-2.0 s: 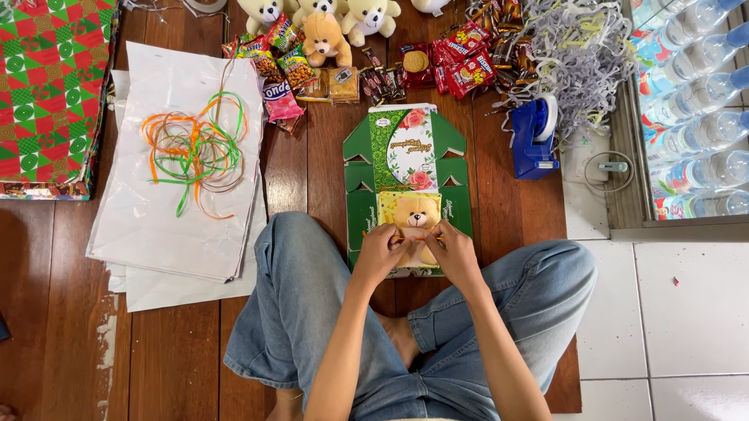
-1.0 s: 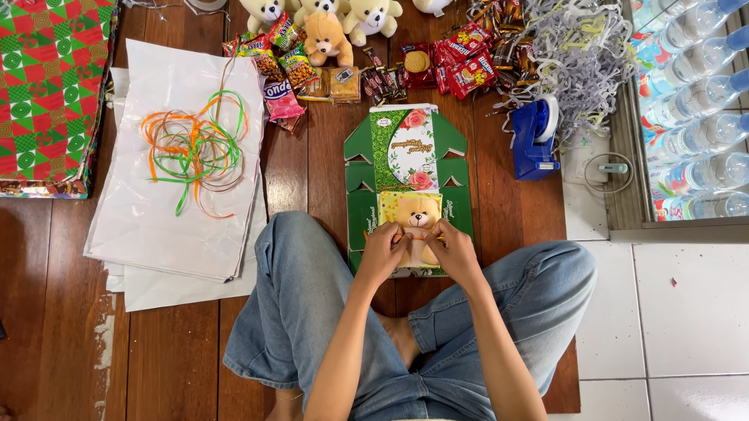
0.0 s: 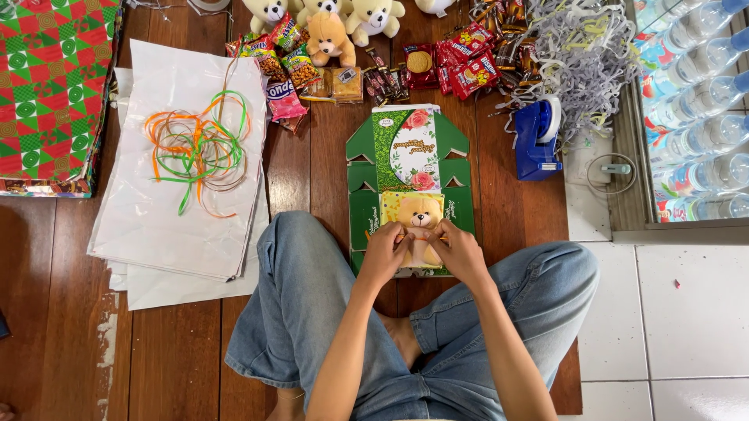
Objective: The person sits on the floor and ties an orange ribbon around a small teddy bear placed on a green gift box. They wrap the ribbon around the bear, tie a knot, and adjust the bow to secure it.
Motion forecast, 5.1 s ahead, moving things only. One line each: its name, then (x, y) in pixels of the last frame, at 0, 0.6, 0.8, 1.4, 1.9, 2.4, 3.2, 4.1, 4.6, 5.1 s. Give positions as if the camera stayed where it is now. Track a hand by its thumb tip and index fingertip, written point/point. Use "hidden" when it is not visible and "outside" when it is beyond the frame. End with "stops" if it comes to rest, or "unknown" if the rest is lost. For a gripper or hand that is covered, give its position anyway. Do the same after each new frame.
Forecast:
left hand: (412, 236)/(397, 246) (412, 237)/(402, 246) (411, 236)/(404, 246) (410, 237)/(404, 245) (410, 237)/(404, 246) (410, 236)/(401, 250) (409, 235)/(406, 245) (403, 222)/(402, 242) (404, 230)/(412, 231) (407, 230)/(414, 222)
right hand: (427, 237)/(435, 243) (435, 237)/(440, 244) (444, 236)/(444, 247) (436, 239)/(439, 241) (424, 239)/(427, 244) (432, 238)/(438, 241) (421, 229)/(416, 239) (421, 231)/(413, 239) (424, 235)/(415, 237) (422, 235)/(410, 228)

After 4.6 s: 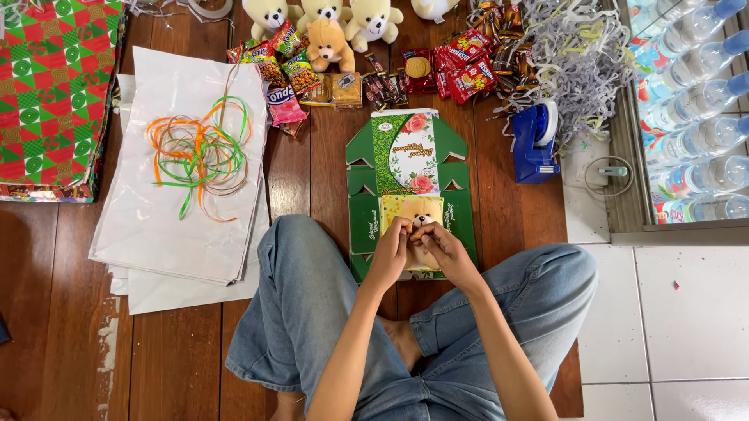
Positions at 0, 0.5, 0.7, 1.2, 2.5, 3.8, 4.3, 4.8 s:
orange ribbon: (415, 235) (417, 235) (422, 236) (426, 234) (408, 228) (453, 213) (464, 229) (458, 231)
left hand: (403, 232)/(411, 233) (406, 232)/(413, 224) (405, 231)/(412, 230) (402, 231)/(410, 226) (333, 219)/(346, 233) (371, 227)/(376, 224) (368, 222)/(384, 230) (368, 221)/(386, 231)
right hand: (423, 237)/(414, 238) (420, 237)/(408, 230) (427, 235)/(418, 226) (459, 236)/(444, 232) (499, 229)/(493, 243) (456, 232)/(445, 227) (461, 234)/(447, 232) (450, 236)/(437, 241)

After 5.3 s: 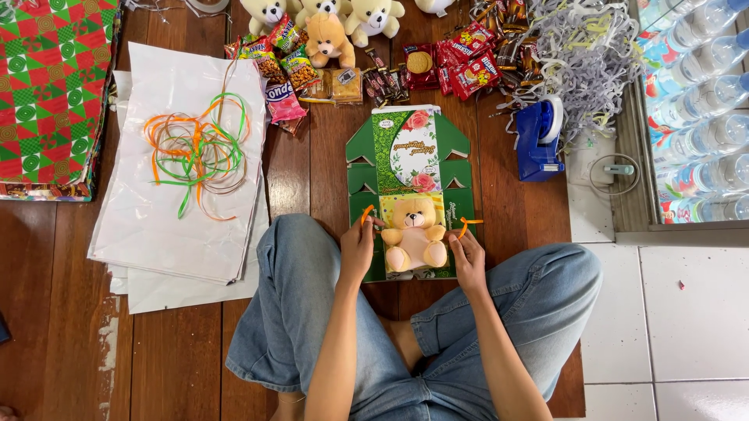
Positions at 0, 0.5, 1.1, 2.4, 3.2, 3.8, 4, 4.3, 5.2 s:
orange ribbon: (460, 232) (377, 232) (376, 233) (376, 233) (377, 233) (379, 236) (379, 236) (379, 235) (360, 225)
left hand: (366, 220)/(382, 227) (331, 215)/(351, 215) (321, 215)/(342, 216) (340, 213)/(356, 219) (325, 220)/(340, 212) (314, 221)/(328, 217) (311, 223)/(328, 220) (325, 226)/(335, 233) (365, 235)/(391, 227)
right hand: (455, 235)/(441, 239) (463, 232)/(446, 230) (478, 231)/(456, 230) (478, 230)/(457, 233) (479, 231)/(458, 233) (530, 230)/(507, 232) (539, 230)/(514, 230) (544, 224)/(522, 227) (470, 247)/(450, 245)

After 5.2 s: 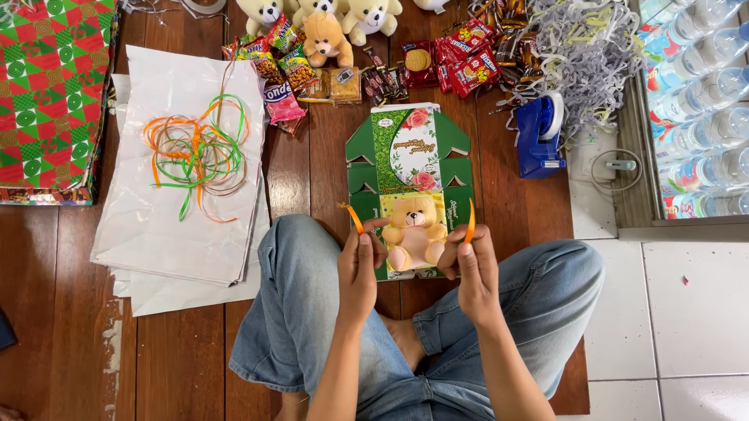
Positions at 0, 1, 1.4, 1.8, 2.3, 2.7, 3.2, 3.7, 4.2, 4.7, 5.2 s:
orange ribbon: (358, 225) (415, 242) (412, 248) (414, 255) (410, 262) (416, 252) (420, 259) (410, 257) (423, 255) (421, 239) (419, 229)
left hand: (363, 235)/(389, 226) (397, 248)/(408, 246) (406, 252)/(410, 256) (413, 258)/(424, 257) (412, 264)/(421, 264) (422, 261)/(430, 258) (400, 246)/(422, 253) (395, 243)/(413, 249) (405, 249)/(421, 255) (390, 238)/(409, 228) (355, 233)/(376, 228)
right hand: (469, 245)/(449, 244) (436, 257)/(430, 258) (428, 255)/(425, 253) (425, 257)/(420, 250) (420, 257)/(417, 253) (427, 252)/(424, 252) (425, 263)/(420, 265) (416, 264)/(411, 261) (425, 257)/(420, 255) (451, 231)/(437, 226) (489, 217)/(485, 214)

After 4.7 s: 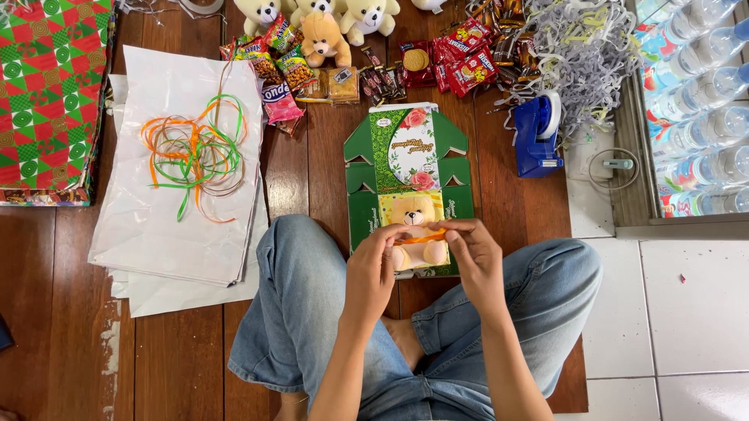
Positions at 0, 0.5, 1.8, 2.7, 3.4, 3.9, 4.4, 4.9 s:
left hand: (389, 238)/(408, 228) (355, 233)/(375, 228) (329, 260)/(349, 257) (295, 250)/(314, 245) (374, 233)/(369, 225) (404, 249)/(398, 242) (407, 245)/(402, 243) (405, 243)/(408, 236)
right hand: (450, 230)/(437, 225) (488, 216)/(484, 213) (509, 228)/(502, 225) (530, 220)/(527, 216) (477, 230)/(500, 200) (425, 246)/(425, 235) (424, 240)/(428, 238) (419, 239)/(421, 236)

